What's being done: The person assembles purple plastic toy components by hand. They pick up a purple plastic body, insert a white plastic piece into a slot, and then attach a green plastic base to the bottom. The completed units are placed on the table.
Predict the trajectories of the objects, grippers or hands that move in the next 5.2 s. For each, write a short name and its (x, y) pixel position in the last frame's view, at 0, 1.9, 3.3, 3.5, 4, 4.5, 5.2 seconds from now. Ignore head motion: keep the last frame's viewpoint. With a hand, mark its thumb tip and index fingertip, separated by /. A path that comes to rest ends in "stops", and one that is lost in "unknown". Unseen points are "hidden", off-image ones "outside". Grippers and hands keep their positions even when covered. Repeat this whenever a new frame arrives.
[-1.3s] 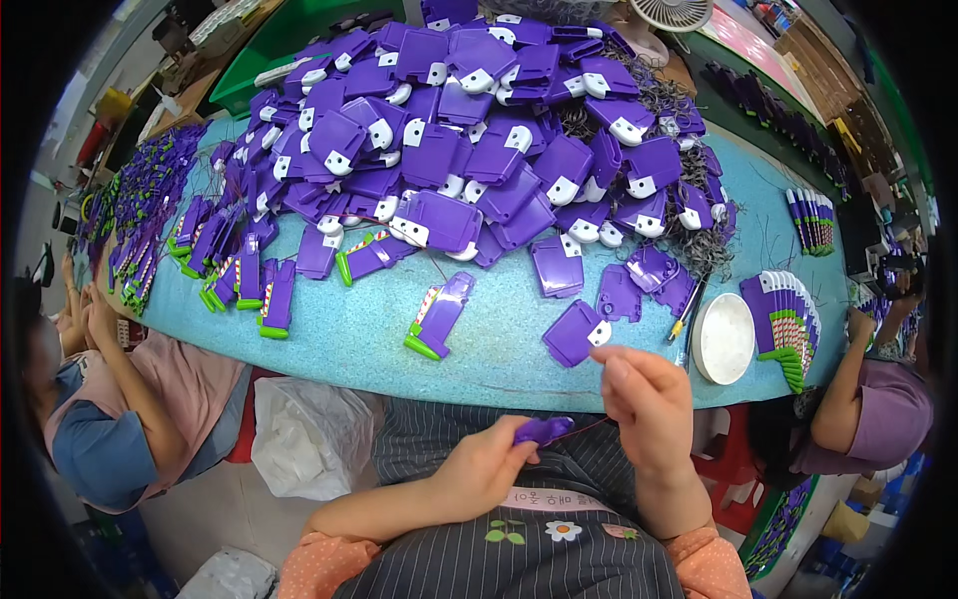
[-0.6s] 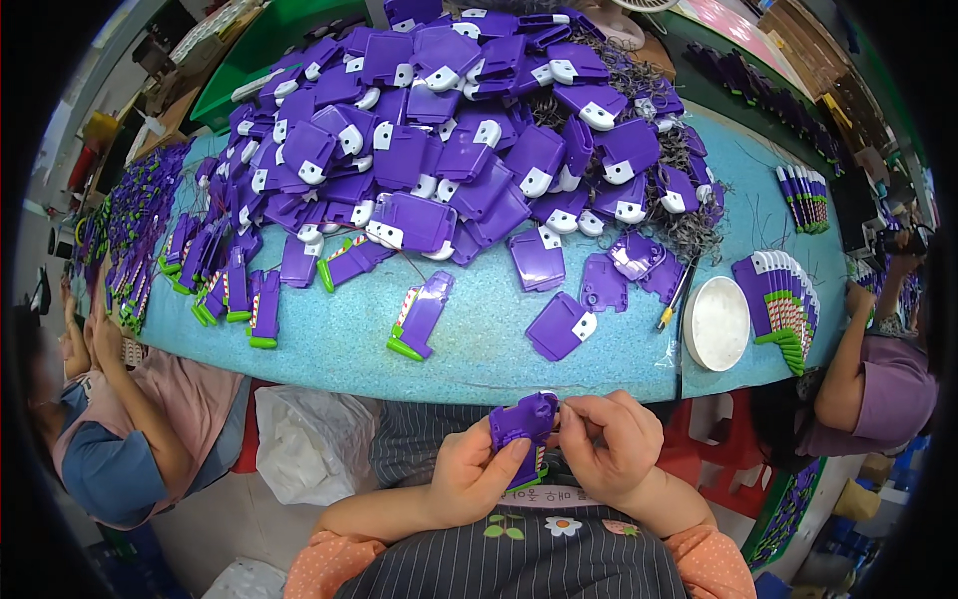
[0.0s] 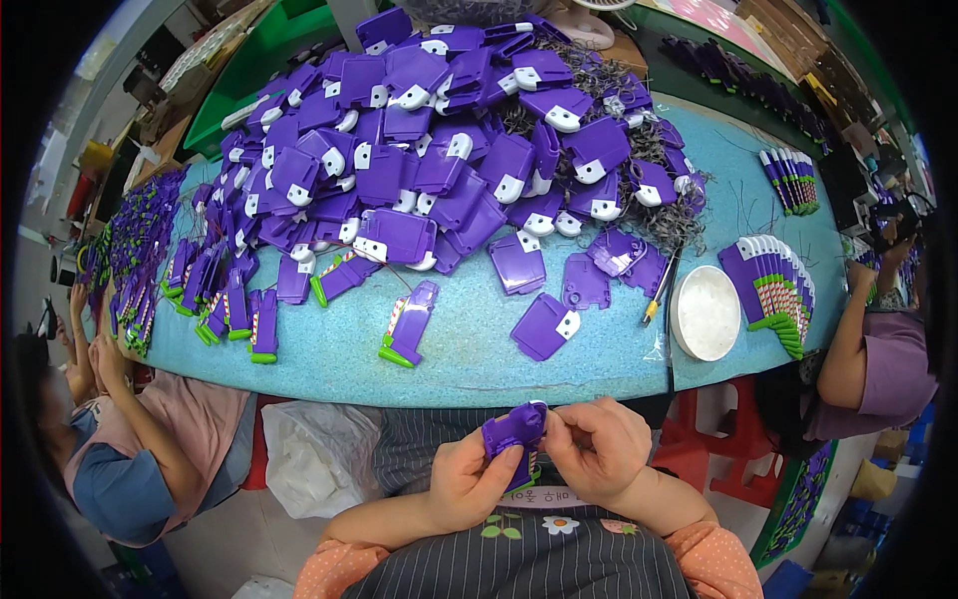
purple toy wing with green tip: (524, 470) (505, 467) (547, 460) (550, 464) (568, 467) (557, 483) (507, 502)
purple inner shell half: (513, 430) (512, 419) (532, 408) (544, 414) (576, 412) (575, 443) (499, 448)
small metal torsion spring: hidden hidden (673, 392) (717, 351) (619, 412) (601, 430) (513, 434)
left hand: (516, 451)/(527, 417) (505, 439)/(520, 411) (536, 430)/(552, 398) (541, 439)/(559, 404) (569, 441)/(590, 401) (564, 468)/(583, 441) (499, 475)/(513, 438)
right hand: (548, 416)/(562, 416) (546, 415)/(545, 404) (681, 401)/(687, 401) (730, 360)/(735, 361) (639, 417)/(636, 410) (619, 434)/(627, 419) (549, 344)/(573, 311)

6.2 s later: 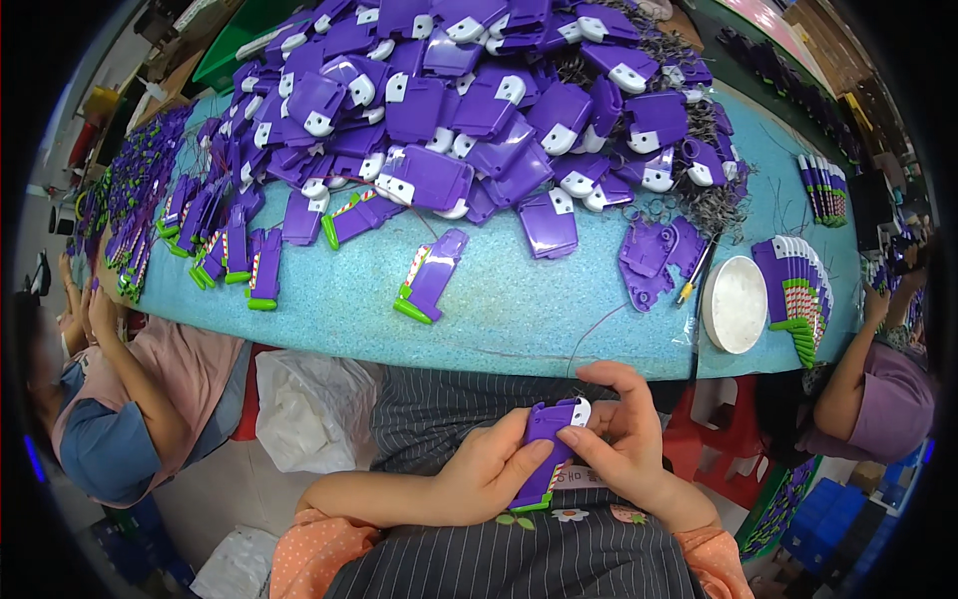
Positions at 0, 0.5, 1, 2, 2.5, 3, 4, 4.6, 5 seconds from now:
purple toy wing with green tip: (537, 485) (538, 476) (558, 423) (577, 429) (784, 297) (775, 298) stops
purple cover with white corner: (555, 425) (545, 444) (524, 387) (592, 414) (782, 252) (765, 254) stops
purple toy wing with green tip: (430, 277) (430, 277) (430, 277) (430, 277) (430, 277) (430, 277) (499, 306) (496, 392) (514, 435)
purple cover with white corner: (548, 223) (548, 223) (548, 223) (548, 223) (541, 217) (586, 363) (564, 309) stops
purple inner shell half: hidden hidden hidden hidden hidden (571, 358) (393, 293) (471, 338) (529, 395)
left hand: (548, 452)/(551, 429) (535, 464)/(542, 435) (531, 406)/(535, 382) (582, 440)/(581, 390) (524, 263)/(532, 225) (539, 419)/(579, 384) (373, 290)/(398, 293) (481, 358)/(493, 333) (528, 416)/(537, 392)
right hand: (571, 428)/(580, 391) (563, 452)/(578, 439) (568, 440)/(577, 418) (588, 428)/(588, 406) (790, 266)/(800, 264) (582, 409)/(601, 317) (509, 358)/(520, 330) (597, 380)/(576, 349) (593, 358)/(586, 342)

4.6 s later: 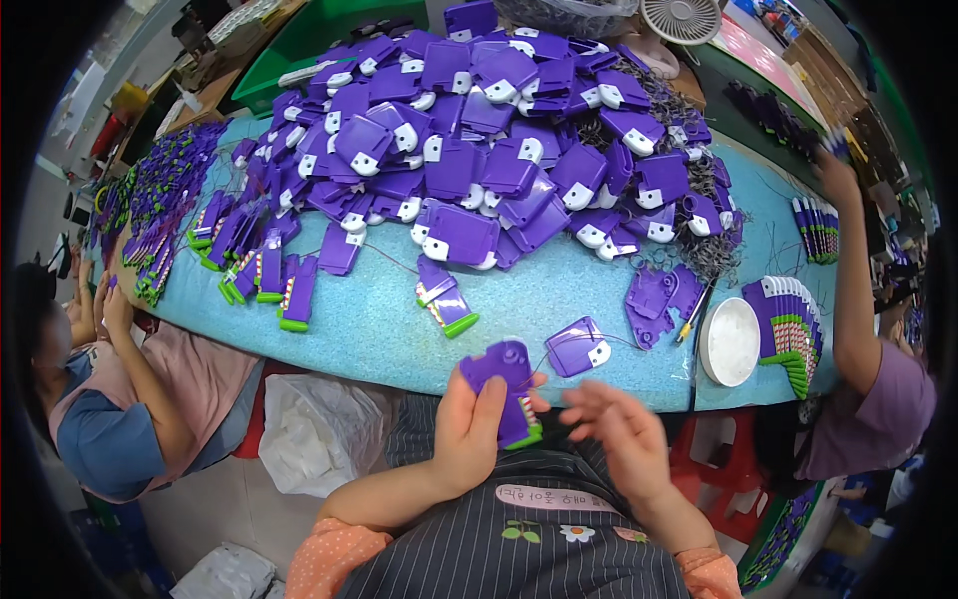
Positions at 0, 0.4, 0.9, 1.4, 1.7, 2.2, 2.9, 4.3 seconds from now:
purple toy wing with green tip: (516, 418) (530, 458) (548, 462) (547, 466) (546, 469) (552, 447) (559, 465) (590, 459)
purple inner shell half: (495, 370) (543, 424) (542, 419) (564, 439) (542, 413) (537, 401) (536, 414) (576, 412)
left hand: (504, 387)/(515, 366) (542, 442)/(550, 422) (541, 443)/(559, 412) (550, 453)/(568, 421) (545, 442)/(556, 407) (541, 429)/(543, 393) (538, 437)/(546, 402) (573, 440)/(590, 405)
right hand: (605, 411)/(586, 383) (603, 389)/(598, 375) (584, 412)/(592, 403) (580, 406)/(585, 400) (607, 354)/(618, 330) (560, 416)/(551, 394) (636, 283)/(647, 275) (752, 393)/(753, 391)

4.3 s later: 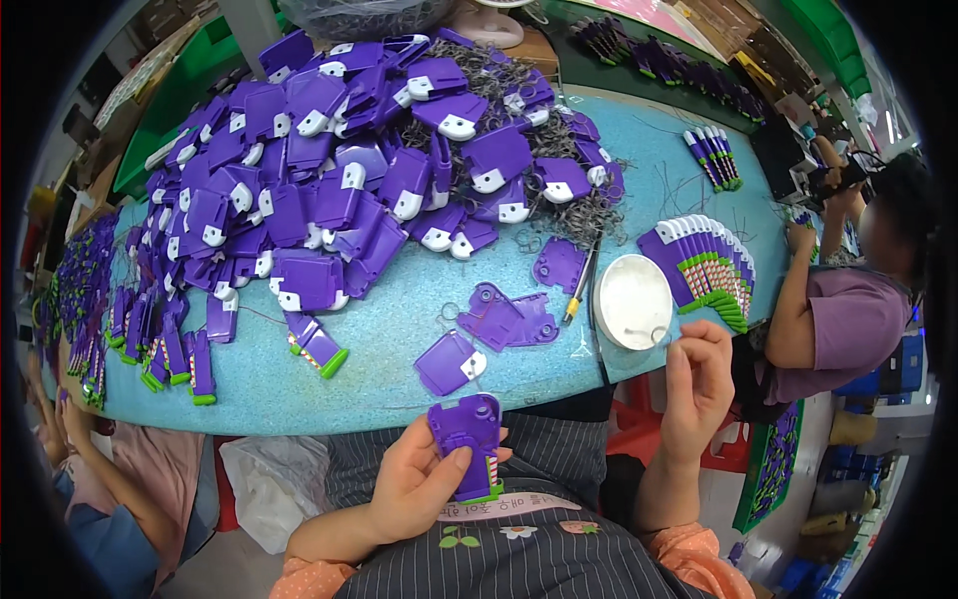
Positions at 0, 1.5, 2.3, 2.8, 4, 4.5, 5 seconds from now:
purple toy wing with green tip: (476, 475) (445, 479) (463, 522) (461, 513) (449, 455) (578, 401) (684, 285)
purple cover with white corner: (451, 362) (451, 362) (463, 472) (467, 460) (401, 425) (550, 380) (664, 245)
purple inner shell half: (464, 424) (420, 434) hidden hidden hidden hidden hidden
purple cover with white corner: (308, 279) (308, 279) (308, 279) (308, 279) (308, 279) (308, 279) (324, 301)
small metal torsion spring: (656, 334) (431, 419) hidden hidden hidden hidden hidden
left hand: (467, 453)/(479, 413) (432, 461)/(422, 420) (473, 507)/(478, 454) (471, 480)/(470, 460) (414, 439)/(419, 420) (445, 434)/(385, 365) (345, 341)/(306, 278)
right hand: (668, 355)/(668, 352) (445, 445)/(441, 428) (487, 466)/(471, 441) (488, 454)/(489, 423) (477, 470)/(481, 459) (573, 405)/(584, 380) (680, 265)/(698, 252)

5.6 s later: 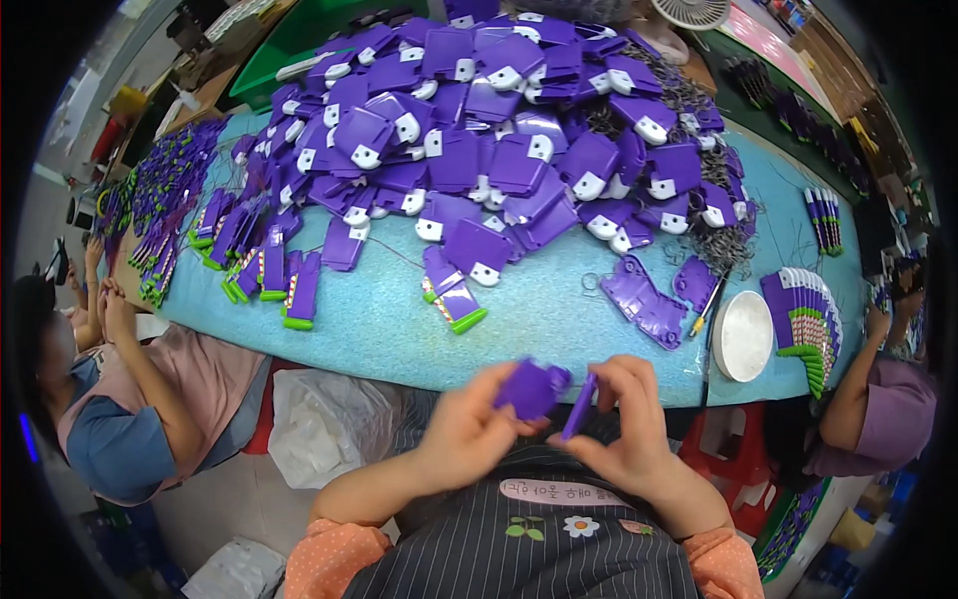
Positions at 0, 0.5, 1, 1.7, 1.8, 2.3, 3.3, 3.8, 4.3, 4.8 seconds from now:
purple toy wing with green tip: (452, 292) (459, 308) (526, 430) (552, 449) (553, 454) (552, 450) (549, 441) (538, 446) (579, 453) (615, 457)
purple cover with white corner: (579, 406) (578, 349) stops
purple inner shell half: (531, 388) (366, 329) (509, 372) (546, 402) (547, 408) (588, 444) (524, 395) (508, 391) (552, 406) (615, 405)
small metal torsion spring: (588, 282) (588, 282) (588, 282) (588, 282) (588, 282) (588, 282) (588, 282) (680, 325) (747, 362) (690, 406)
left hand: (517, 407)/(527, 358) (364, 339)/(377, 318) (509, 387)/(531, 369) (546, 426)/(559, 391) (548, 432)/(560, 401) (565, 461)/(581, 437) (530, 419)/(533, 380) (511, 414)/(517, 378) (551, 427)/(562, 397) (604, 433)/(622, 392)
right hand: (567, 440)/(594, 362) (468, 364)/(470, 321) (612, 393)/(584, 377) (586, 404)/(595, 395) (586, 403)/(596, 395) (597, 381)/(597, 373) (545, 406)/(544, 391) (614, 294)/(625, 287) (760, 370)/(764, 371) (703, 402)/(701, 399)

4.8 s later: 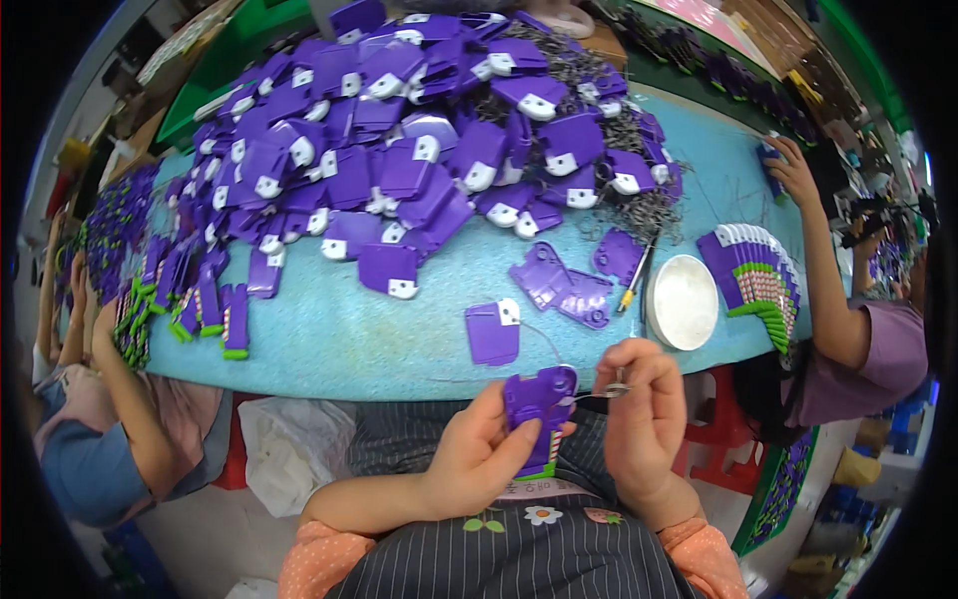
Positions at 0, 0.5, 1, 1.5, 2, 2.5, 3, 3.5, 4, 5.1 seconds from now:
purple toy wing with green tip: (539, 452) (519, 466) (473, 500) (485, 494) (488, 495) (494, 465) (498, 434) (507, 440) (560, 437) (717, 288)
purple cover with white corner: (493, 331) (493, 331) (491, 353) (497, 445) (501, 449) (492, 438) (457, 397) (480, 415) (594, 421) (700, 245)
purple inner shell half: (539, 397) (540, 432) (468, 441) hidden hidden hidden hidden hidden hidden hidden
purple housing with white corner: (388, 270) (388, 270) (388, 270) (388, 270) (388, 270) (388, 270) (388, 270) (388, 270) (388, 270) (523, 389)
small metal torsion spring: (615, 389) (561, 419) (479, 425) hidden hidden hidden hidden hidden hidden hidden
left hand: (531, 427)/(545, 382) (526, 454)/(543, 425) (471, 472)/(479, 431) (503, 483)/(511, 438) (501, 473)/(503, 448) (498, 461)/(503, 437) (467, 416)/(472, 398) (492, 428)/(490, 414) (462, 400)/(425, 341) (492, 423)/(491, 371)
right hand: (633, 382)/(630, 379) (581, 416)/(590, 400) (508, 362)/(519, 327) (518, 444)/(504, 418) (526, 444)/(532, 403) (513, 452)/(528, 436) (519, 464)/(520, 447) (509, 446)/(507, 439) (597, 428)/(602, 402) (518, 434)/(521, 347)

